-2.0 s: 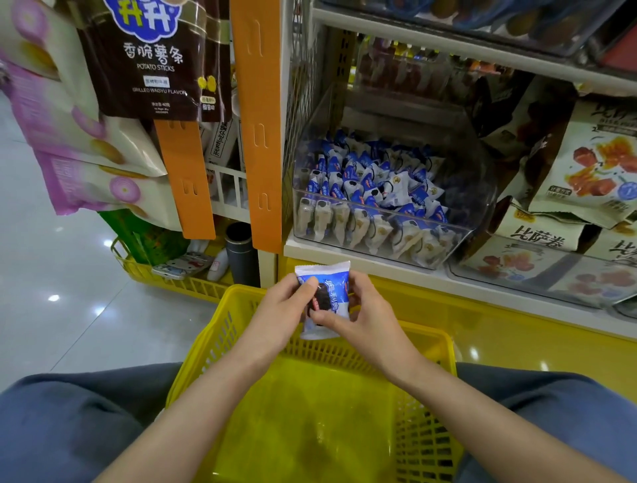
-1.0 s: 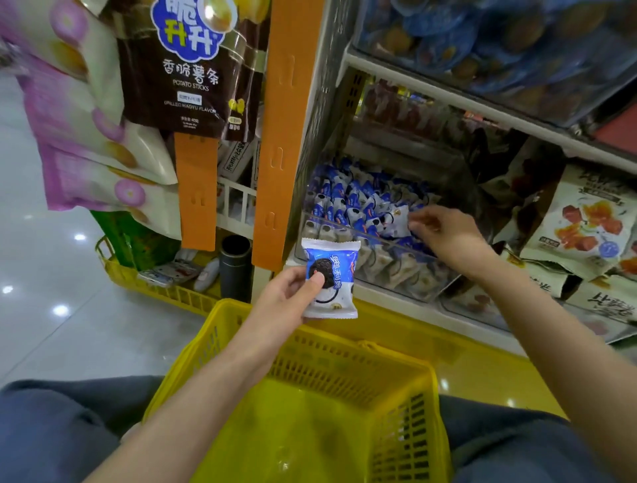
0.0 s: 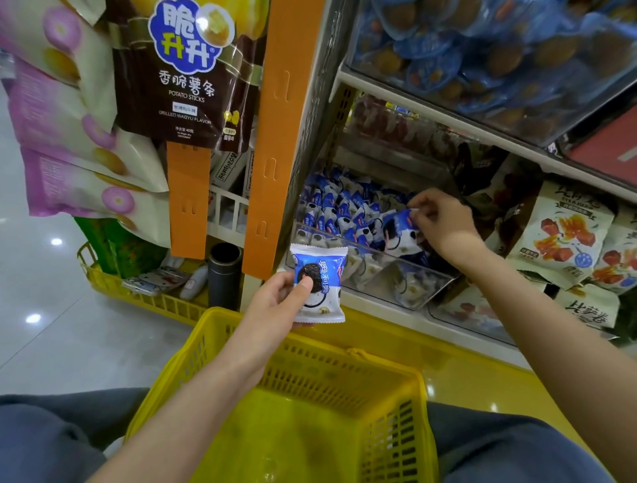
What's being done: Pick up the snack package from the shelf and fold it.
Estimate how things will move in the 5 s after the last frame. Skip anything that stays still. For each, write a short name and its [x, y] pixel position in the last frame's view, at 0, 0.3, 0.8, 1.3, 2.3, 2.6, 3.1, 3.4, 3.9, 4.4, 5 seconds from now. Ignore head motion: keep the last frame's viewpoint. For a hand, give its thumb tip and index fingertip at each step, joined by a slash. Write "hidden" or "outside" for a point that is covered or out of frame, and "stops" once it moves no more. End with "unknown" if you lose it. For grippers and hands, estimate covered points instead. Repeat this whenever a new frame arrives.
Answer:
blue and white cookie packet: [317, 284] [314, 272] [327, 295] [407, 223] hidden hidden hidden hidden hidden hidden hidden
blue and white cookie packet: [401, 232] [364, 253] [318, 310] [308, 293] [318, 306] [322, 328] [312, 352] [325, 311] [312, 347] [328, 361] [317, 325]
left hand: [308, 276]/[312, 271] [301, 270]/[320, 271] [321, 286]/[337, 292] [305, 282]/[309, 274] [315, 294]/[320, 283] [323, 315]/[327, 306] [313, 311]/[323, 326] [325, 324]/[318, 309] [315, 319]/[318, 329] [319, 315]/[326, 327] [303, 310]/[319, 334]
right hand: [414, 208]/[409, 204] [384, 225]/[379, 222] [340, 269]/[325, 274] [415, 205]/[423, 204] [353, 262]/[341, 257] [332, 296]/[329, 306] [320, 326]/[324, 324] [352, 293]/[349, 299] [314, 326]/[316, 309] [328, 319]/[327, 318] [341, 313]/[334, 309]

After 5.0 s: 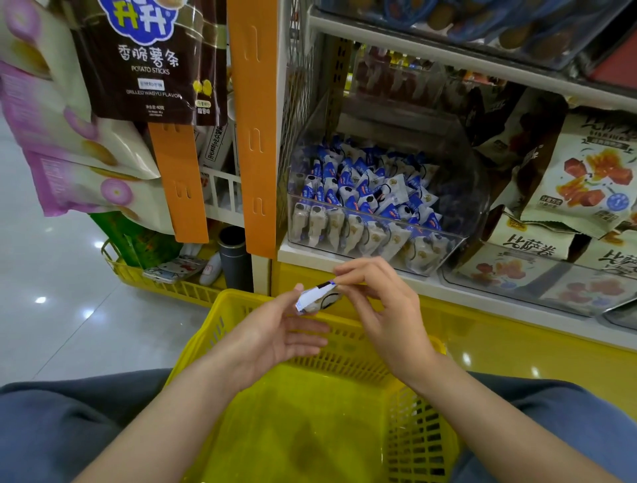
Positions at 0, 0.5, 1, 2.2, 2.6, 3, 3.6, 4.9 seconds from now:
blue and white cookie packet: [317, 298] [315, 292] [326, 298] [319, 316] [312, 307] [331, 311] [316, 308] [325, 295]
left hand: [304, 283]/[323, 307] [300, 272]/[311, 264] [318, 301]/[323, 264] [319, 307]/[312, 300] [313, 307]/[310, 303] [323, 318]/[325, 310] [305, 308]/[313, 273] [347, 302]/[347, 281]
right hand: [339, 283]/[332, 280] [326, 289]/[319, 277] [332, 282]/[330, 278] [314, 315]/[314, 304] [315, 295]/[312, 293] [332, 292]/[321, 290] [308, 305]/[310, 288] [333, 286]/[330, 270]

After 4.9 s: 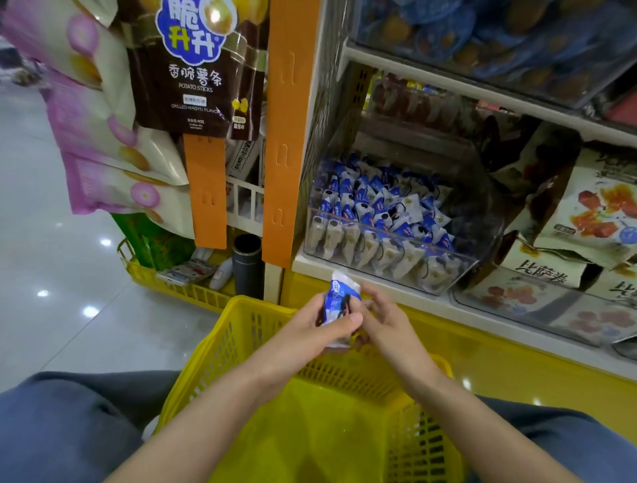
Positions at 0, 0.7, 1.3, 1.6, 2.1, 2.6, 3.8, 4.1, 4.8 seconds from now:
blue and white cookie packet: [339, 308] [342, 275] [333, 271] [330, 279] [333, 262] [332, 258] [427, 228] [413, 224] [430, 210]
blue and white cookie packet: hidden hidden hidden hidden [440, 201] [346, 293] [332, 282] stops
left hand: [364, 316]/[362, 295] [345, 282]/[340, 263] [334, 271]/[331, 256] [330, 279]/[327, 265] [333, 269]/[326, 258] [324, 263]/[342, 263] [333, 271]/[334, 258] stops
right hand: [347, 300]/[345, 284] [419, 228]/[420, 225] [443, 215]/[437, 226] [424, 233]/[431, 239] [460, 169]/[460, 169] [364, 252]/[361, 259] [420, 235]/[438, 236] [409, 222]/[412, 229] [427, 195]/[434, 204]

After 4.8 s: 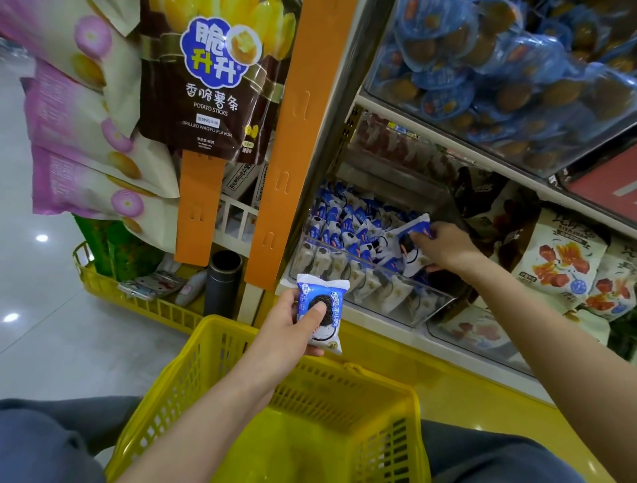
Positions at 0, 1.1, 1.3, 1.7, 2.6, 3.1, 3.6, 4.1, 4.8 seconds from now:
blue and white cookie packet: [412, 245] [399, 273] [399, 280] hidden hidden hidden hidden hidden hidden
blue and white cookie packet: [320, 313] [319, 315] [321, 316] [324, 327] [321, 369] [320, 328] [321, 338] [320, 364] [331, 323]
left hand: [323, 299]/[324, 287] [321, 300]/[321, 290] [324, 301]/[323, 293] [326, 319]/[328, 308] [326, 325]/[326, 341] [301, 312]/[305, 313] [323, 331]/[325, 338] [325, 332]/[328, 342] [293, 308]/[310, 324]
right hand: [410, 231]/[416, 240] [387, 260]/[393, 269] [388, 268]/[396, 267] [369, 270]/[361, 266] [326, 338]/[324, 339] [335, 338]/[331, 348] [324, 337]/[328, 324] [327, 343]/[332, 342] [348, 327]/[357, 328]

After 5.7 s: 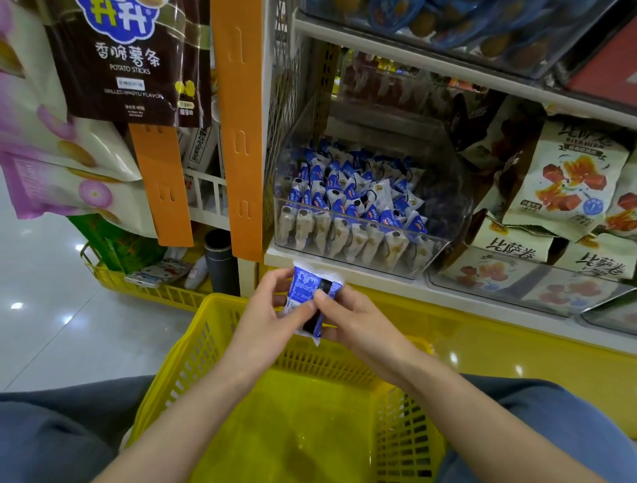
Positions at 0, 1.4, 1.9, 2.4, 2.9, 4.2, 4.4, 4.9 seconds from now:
blue and white cookie packet: [312, 302] [313, 303] [313, 297] [310, 267] [299, 248] [314, 259] [306, 262] [357, 197]
crumpled blue and white cookie packet: hidden hidden hidden hidden hidden [292, 297] [288, 293] [264, 266]
left hand: [316, 298]/[308, 269] [303, 297]/[312, 286] [293, 286]/[314, 279] [309, 264]/[310, 256] [296, 242]/[292, 231] [292, 255]/[306, 246] [291, 254]/[313, 255] [275, 251]/[283, 257]
right hand: [314, 291]/[296, 284] [311, 298]/[317, 287] [324, 290]/[311, 288] [363, 227]/[354, 219] [413, 202]/[409, 207] [343, 219]/[326, 226] [324, 235]/[312, 234] [369, 190]/[367, 182]

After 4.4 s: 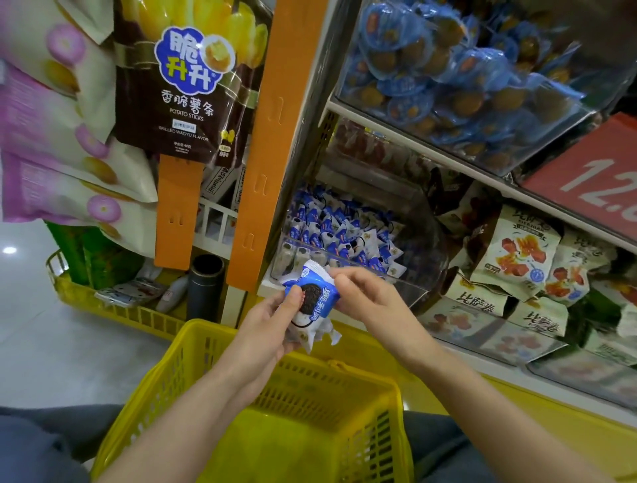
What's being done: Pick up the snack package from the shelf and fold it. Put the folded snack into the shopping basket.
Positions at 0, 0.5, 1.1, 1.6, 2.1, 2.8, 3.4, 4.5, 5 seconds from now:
blue and white cookie packet: [312, 298] [363, 246] [391, 258] hidden hidden hidden hidden hidden hidden
crumpled blue and white cookie packet: [315, 325] [290, 299] [286, 290] [297, 289] [321, 357] [324, 416] [292, 478] [302, 476] hidden
left hand: [302, 289]/[314, 291] [281, 285]/[287, 291] [280, 278]/[281, 267] [295, 287]/[288, 271] [320, 325]/[319, 314] [313, 421]/[313, 408] [289, 479]/[280, 471] [310, 375]/[307, 352] [316, 264]/[326, 234]
right hand: [334, 276]/[320, 273] [375, 243]/[373, 235] [383, 263]/[396, 263] [370, 231]/[364, 240] [310, 342]/[313, 336] [386, 381]/[385, 372] [404, 408]/[403, 396] [398, 389]/[402, 367] [346, 215]/[341, 204]

